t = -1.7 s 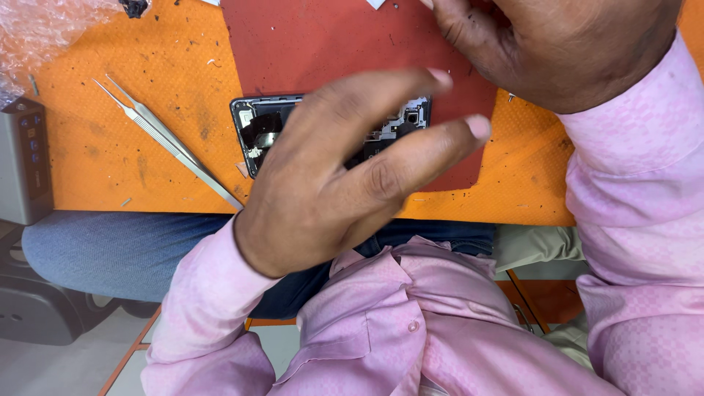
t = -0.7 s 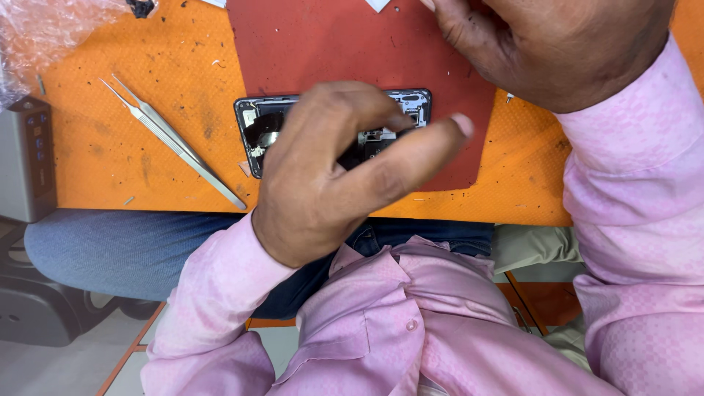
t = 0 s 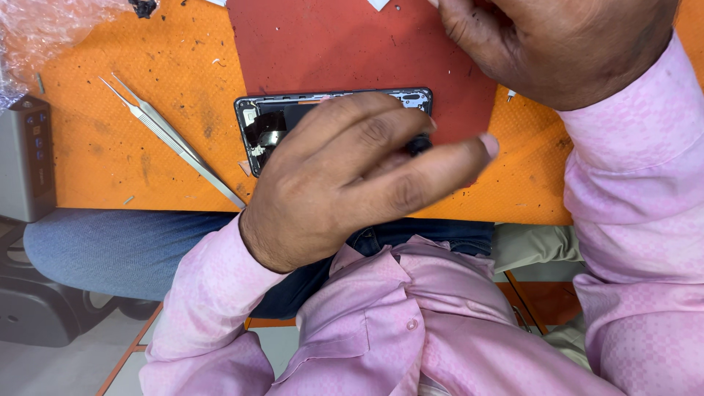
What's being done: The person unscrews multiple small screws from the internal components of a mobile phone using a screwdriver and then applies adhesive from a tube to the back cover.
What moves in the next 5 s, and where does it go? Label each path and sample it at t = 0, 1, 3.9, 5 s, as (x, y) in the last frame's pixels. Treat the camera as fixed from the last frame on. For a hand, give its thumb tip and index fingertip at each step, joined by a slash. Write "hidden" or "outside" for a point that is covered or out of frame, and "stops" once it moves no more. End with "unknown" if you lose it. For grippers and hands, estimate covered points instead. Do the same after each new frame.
small gray precision screwdriver: (418, 144) (247, 50) (243, 82) (243, 82)
black phone back cover: hidden hidden outside (351, 232)
left hand: (412, 165)/(470, 150) (207, 100)/(191, 84) outside (360, 287)/(219, 261)
right hand: (484, 11)/(488, 13) (497, 11)/(505, 16) outside (585, 190)/(362, 133)

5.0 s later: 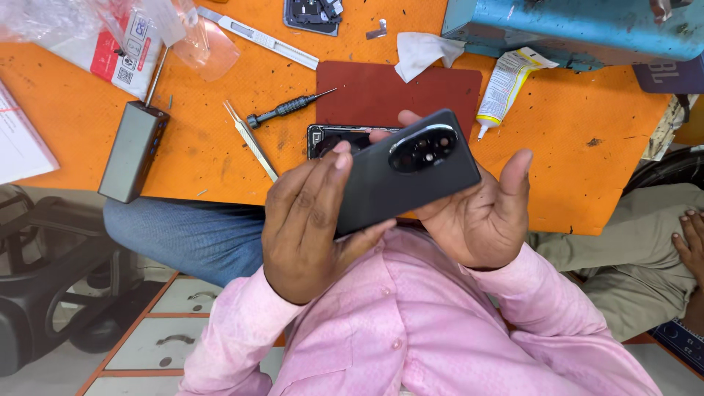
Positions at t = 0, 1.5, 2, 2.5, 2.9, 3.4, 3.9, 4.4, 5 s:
black phone back cover: (401, 173) (501, 178) (215, 104) (227, 77) (231, 61) (243, 71) stops
yellow and white adhesive tube: (506, 86) (506, 86) (506, 86) (506, 86) (517, 82) (448, 167) (378, 170) (394, 152) (435, 195)
white tissue: (425, 53) (425, 53) (425, 53) (425, 53) (425, 53) (425, 53) (425, 53) (490, 115) (467, 188)
left hand: (391, 222)/(341, 161) (453, 204)/(474, 184) (253, 152)/(246, 123) (214, 96)/(181, 72) (212, 77)/(183, 63) (396, 168)/(404, 151) (349, 153)/(371, 182) (367, 138)/(387, 171) (412, 170)/(416, 206)
right hand: (530, 150)/(412, 120) (553, 108)/(625, 54) (614, 114)/(599, 133) (493, 104)/(539, 88) (506, 103)/(533, 90) (452, 176)/(485, 139) (450, 81)/(464, 43) (503, 122)/(502, 117) (464, 202)/(484, 193)

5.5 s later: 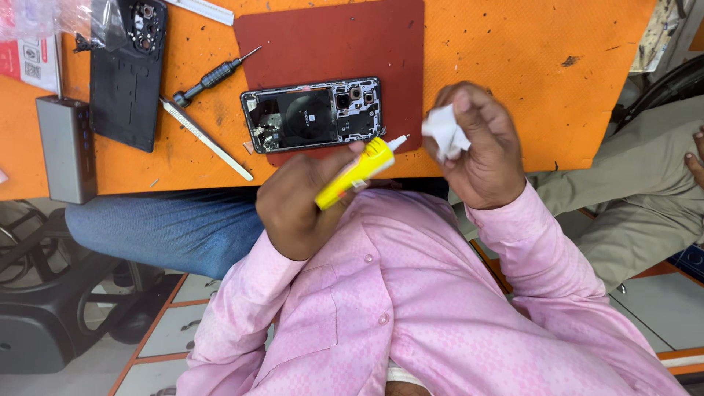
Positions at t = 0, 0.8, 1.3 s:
yellow and white adhesive tube: (357, 173) (382, 218) (324, 190)
white tissue: (444, 132) (432, 197) (419, 116)
left hand: (358, 182)/(355, 146) (391, 226)/(384, 197) (331, 193)/(330, 177)
right hand: (466, 101)/(447, 123) (440, 186)/(443, 184) (435, 126)/(435, 126)

